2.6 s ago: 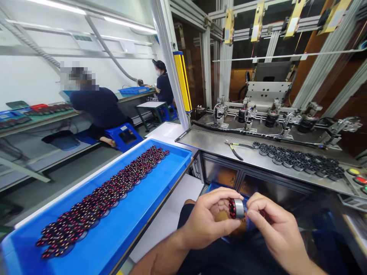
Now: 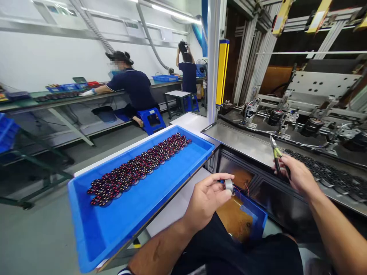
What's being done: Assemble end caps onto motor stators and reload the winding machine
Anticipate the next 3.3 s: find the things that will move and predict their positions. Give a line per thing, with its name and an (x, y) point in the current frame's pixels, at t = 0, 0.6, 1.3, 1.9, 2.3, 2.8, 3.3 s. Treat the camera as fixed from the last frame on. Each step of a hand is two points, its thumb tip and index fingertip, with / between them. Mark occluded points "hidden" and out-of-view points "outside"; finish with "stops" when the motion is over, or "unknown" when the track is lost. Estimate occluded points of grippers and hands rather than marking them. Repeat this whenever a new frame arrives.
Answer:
silver motor stator: (228, 186) (257, 201) (252, 201) (251, 206) (253, 207) (257, 207) (258, 209)
green and black cutting pliers: (277, 154) (267, 236) (262, 231) (260, 238) (261, 236) (263, 233) (263, 232)
left hand: (233, 194)/(233, 178) (264, 218)/(262, 192) (258, 217)/(256, 192) (251, 209)/(256, 201) (254, 212)/(258, 203) (257, 213)/(263, 203) (258, 216)/(264, 205)
right hand: (279, 159)/(271, 159) (260, 259)/(265, 226) (259, 248)/(260, 222) (262, 250)/(260, 223) (262, 246)/(259, 219) (265, 245)/(263, 220) (265, 246)/(263, 215)

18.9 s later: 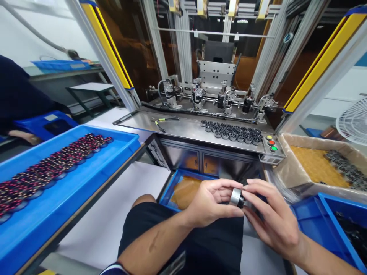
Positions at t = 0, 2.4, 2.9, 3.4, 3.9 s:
silver motor stator: (235, 197) (207, 186) (216, 197) (211, 195) (212, 196)
black plastic end cap: (241, 200) (210, 185) (216, 198) (211, 196) (212, 197)
left hand: (243, 222)/(241, 188) (219, 206)/(220, 174) (229, 222)/(228, 187) (225, 217)/(225, 186) (223, 221)/(225, 189)

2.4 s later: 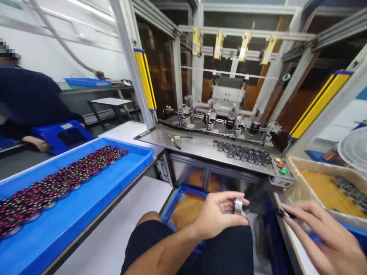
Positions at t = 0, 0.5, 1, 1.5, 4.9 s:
silver motor stator: (239, 206) (248, 217) (243, 215) (243, 216) (221, 145)
black plastic end cap: (235, 205) (240, 218) (235, 217) (236, 217) hidden
left hand: (248, 227)/(242, 195) (256, 245)/(250, 208) (252, 239)/(247, 207) (251, 243)/(246, 210) (258, 243)/(255, 209)

